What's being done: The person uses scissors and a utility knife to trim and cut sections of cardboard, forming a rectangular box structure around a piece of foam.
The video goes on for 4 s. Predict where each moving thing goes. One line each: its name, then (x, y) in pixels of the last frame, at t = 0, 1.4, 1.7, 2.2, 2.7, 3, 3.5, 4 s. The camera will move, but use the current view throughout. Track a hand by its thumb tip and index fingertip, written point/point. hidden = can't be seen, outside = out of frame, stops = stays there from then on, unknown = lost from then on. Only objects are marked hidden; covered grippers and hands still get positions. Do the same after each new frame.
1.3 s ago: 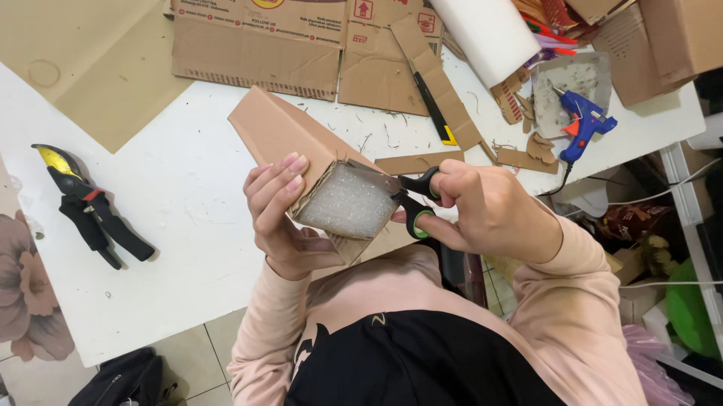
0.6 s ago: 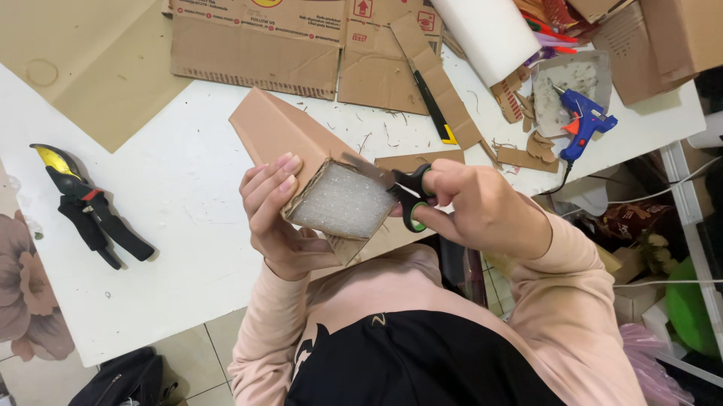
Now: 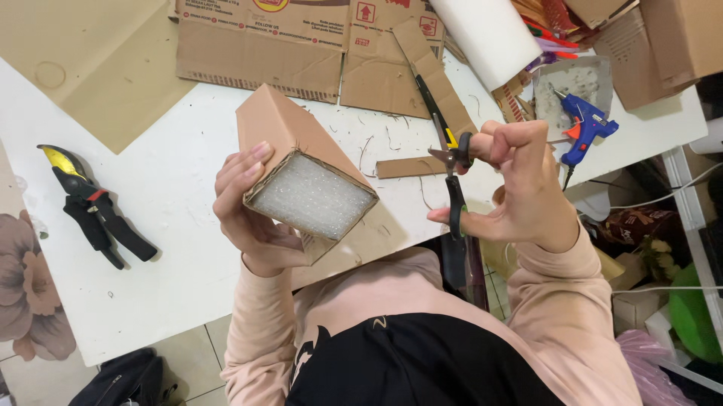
foam-filled cardboard box: (302, 176) (286, 165) (298, 169) (284, 184) (318, 228) (322, 229) (312, 201) (339, 188)
black and green scissors: (453, 171) (396, 156) (399, 141) (446, 122) (375, 123) (313, 126) (396, 58) (404, 114)
left hand: (306, 224)/(256, 179) (323, 195)/(253, 143) (358, 187)/(279, 144) (253, 276)/(213, 149) (212, 208)/(310, 145) (231, 192)/(308, 133) (264, 244)/(306, 125) (331, 256)/(334, 132)
right hand: (432, 219)/(496, 156) (411, 174)/(431, 157) (397, 168)/(425, 139) (421, 151)/(463, 111) (345, 167)/(397, 87) (303, 186)/(359, 82) (351, 125)/(389, 32) (375, 148)/(425, 68)

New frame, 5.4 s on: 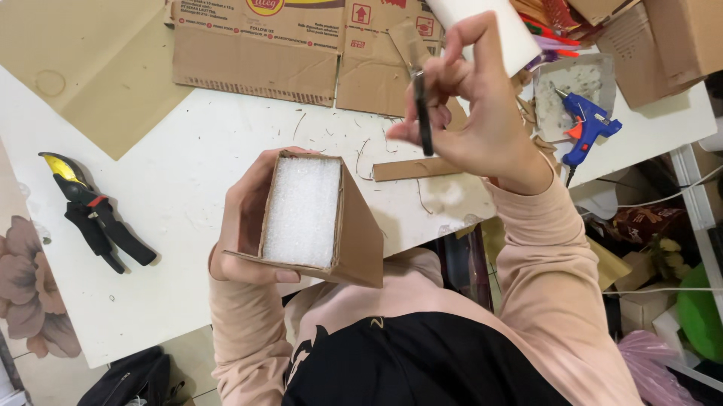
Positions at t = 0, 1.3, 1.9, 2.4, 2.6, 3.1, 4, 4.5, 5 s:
foam-filled cardboard box: (316, 220) (345, 208) (319, 206) (310, 192) (301, 176) (297, 173) (307, 162) (322, 166) (328, 164)
black and green scissors: (420, 96) (389, 173) (445, 129) (446, 140) (450, 164) (427, 165) (406, 158) (412, 177) (415, 188)
left hand: (289, 277)/(307, 157) (360, 247)/(307, 158) (319, 268)/(298, 148) (312, 211)/(260, 157) (337, 197)/(260, 156) (298, 196)/(248, 143) (330, 203)/(284, 100) (339, 212)/(300, 104) (350, 221)/(306, 108)
right hand: (385, 126)/(452, 71) (422, 186)/(424, 160) (407, 159)/(487, 119) (445, 172)/(459, 131) (435, 200)/(461, 167) (414, 179)/(463, 150) (439, 153)/(452, 126) (443, 182)/(458, 146) (446, 198)/(458, 166)

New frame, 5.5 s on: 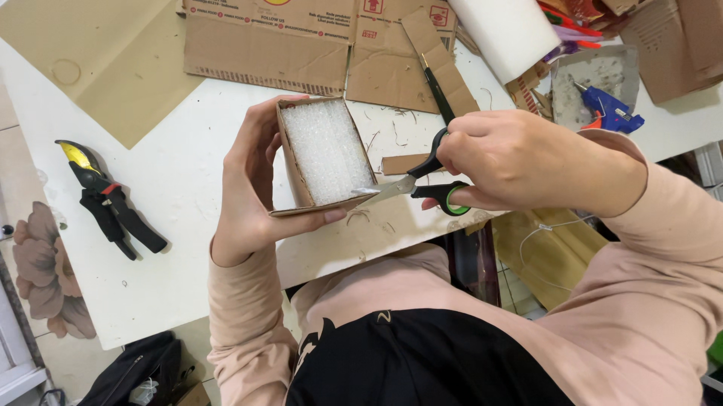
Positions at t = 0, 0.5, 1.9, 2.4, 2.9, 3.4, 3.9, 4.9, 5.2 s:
foam-filled cardboard box: (325, 158) (315, 152) (313, 171) (305, 173) (299, 165) (244, 142) (275, 155) (259, 165) (255, 168)
black and green scissors: (413, 183) (425, 169) (412, 196) (410, 193) (459, 94) (402, 117) (427, 130) (383, 151) (388, 153)
left hand: (344, 215)/(301, 98) (334, 207)/(287, 97) (331, 227)/(285, 119) (329, 227)/(274, 122) (326, 218)/(258, 115) (321, 205)/(250, 181) (320, 178)/(199, 130) (307, 180)/(211, 141) (302, 198)/(214, 149)
right hand: (446, 188)/(461, 162) (466, 175)/(477, 133) (461, 161)/(471, 185) (468, 159)/(476, 189) (476, 125)/(528, 71) (417, 147)/(429, 108) (416, 182)/(427, 124) (407, 180)/(410, 154) (407, 174)/(417, 161)

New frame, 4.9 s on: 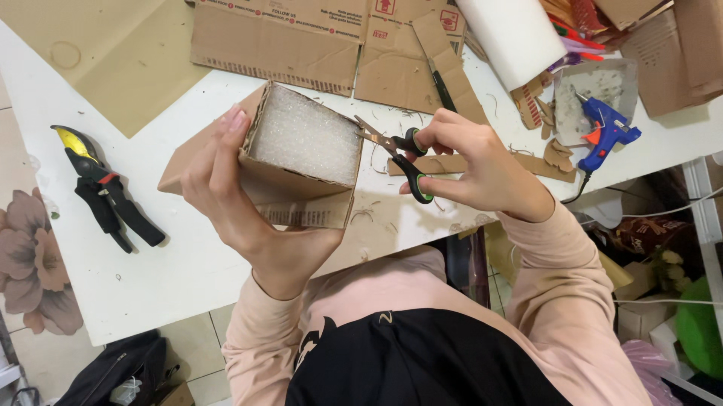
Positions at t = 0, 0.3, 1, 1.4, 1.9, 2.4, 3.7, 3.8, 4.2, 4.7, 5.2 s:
foam-filled cardboard box: (282, 156) (279, 158) (272, 167) (277, 168) (280, 168) (286, 170) (344, 152) (343, 154) (347, 165) stops
black and green scissors: (395, 149) (402, 151) (456, 128) (428, 177) (426, 178) (426, 186) (432, 185) (432, 188) (430, 199) (443, 195) (438, 198)
left hand: (327, 174)/(238, 128) (322, 191)/(240, 137) (330, 229)/(232, 199) (333, 232)/(234, 208) (306, 249)/(233, 209) (334, 258)/(224, 208) (366, 211)/(320, 96) (362, 215)/(322, 98) (360, 224)/(320, 109) (361, 220)/(303, 101) (360, 220)/(311, 110)
right hand: (418, 180)/(423, 154) (419, 173)/(431, 161) (458, 157)/(535, 111) (427, 203)/(480, 163) (431, 200)/(475, 180) (457, 185)/(483, 205) (462, 192)/(485, 147) (457, 200)/(488, 153) (464, 210)/(491, 166) (484, 200)/(511, 164) (475, 179)/(504, 173)

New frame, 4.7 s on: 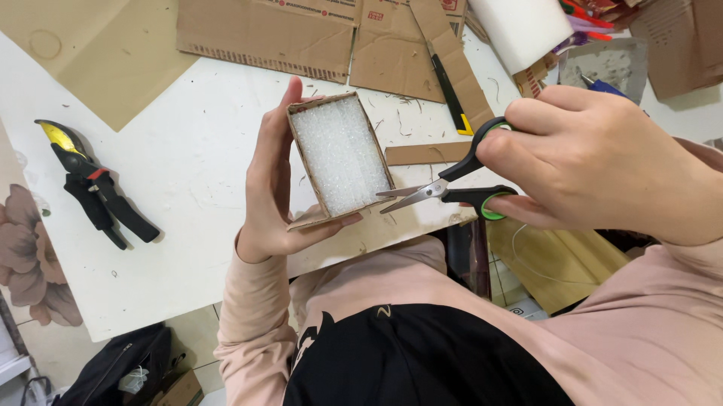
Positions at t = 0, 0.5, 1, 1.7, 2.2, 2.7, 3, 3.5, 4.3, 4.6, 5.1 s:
foam-filled cardboard box: (340, 159) (345, 159) (343, 160) (345, 159) (343, 158) (344, 160) (345, 160) (344, 155) (339, 150) (341, 198) (335, 152)
black and green scissors: (443, 187) (438, 191) (435, 194) (432, 194) (427, 197) (428, 197) (419, 202) (479, 93) (494, 102) (501, 116) (448, 180)
left hand: (357, 217)/(292, 91) (356, 215)/(301, 101) (352, 213)/(302, 100) (355, 212)/(298, 99) (351, 211)/(294, 100) (354, 214)/(292, 102) (359, 217)/(299, 99) (359, 208)/(293, 98) (358, 200)/(289, 97) (339, 242)/(293, 144) (354, 209)/(291, 99)
right hand: (485, 192)/(514, 154) (476, 170)/(507, 164) (486, 149)/(500, 169) (477, 159)/(499, 170) (472, 162)/(487, 177) (475, 164)/(483, 182) (472, 157)/(465, 184) (494, 135)/(562, 71) (537, 124)/(549, 63) (499, 144)/(560, 66) (485, 187)/(503, 139)

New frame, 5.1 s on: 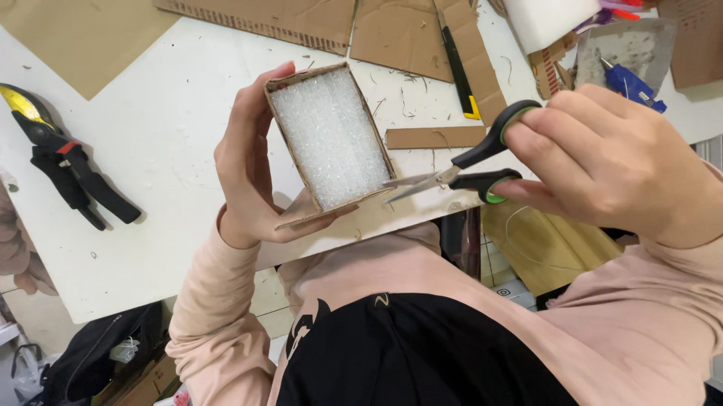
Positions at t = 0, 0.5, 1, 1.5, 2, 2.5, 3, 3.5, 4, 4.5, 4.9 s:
black and green scissors: (454, 176) (444, 180) (435, 180) (434, 179) (432, 177) (426, 180) (427, 179) (422, 184) (423, 183) (459, 152) (466, 167)
left hand: (349, 205)/(279, 77) (345, 205)/(279, 77) (339, 204)/(283, 76) (340, 206)/(280, 76) (340, 203)/(280, 74) (337, 204)/(280, 75) (338, 205)/(282, 77) (336, 203)/(282, 81) (339, 204)/(282, 84) (334, 198)/(260, 78) (347, 198)/(276, 74)
right hand: (495, 188)/(519, 134) (490, 182)/(515, 147) (467, 188)/(511, 143) (472, 172)/(515, 144) (471, 165)/(511, 138) (464, 170)/(510, 140) (464, 151)/(507, 142) (446, 171)/(501, 144) (458, 162)/(502, 141) (453, 185)/(489, 126) (505, 194)/(518, 113)

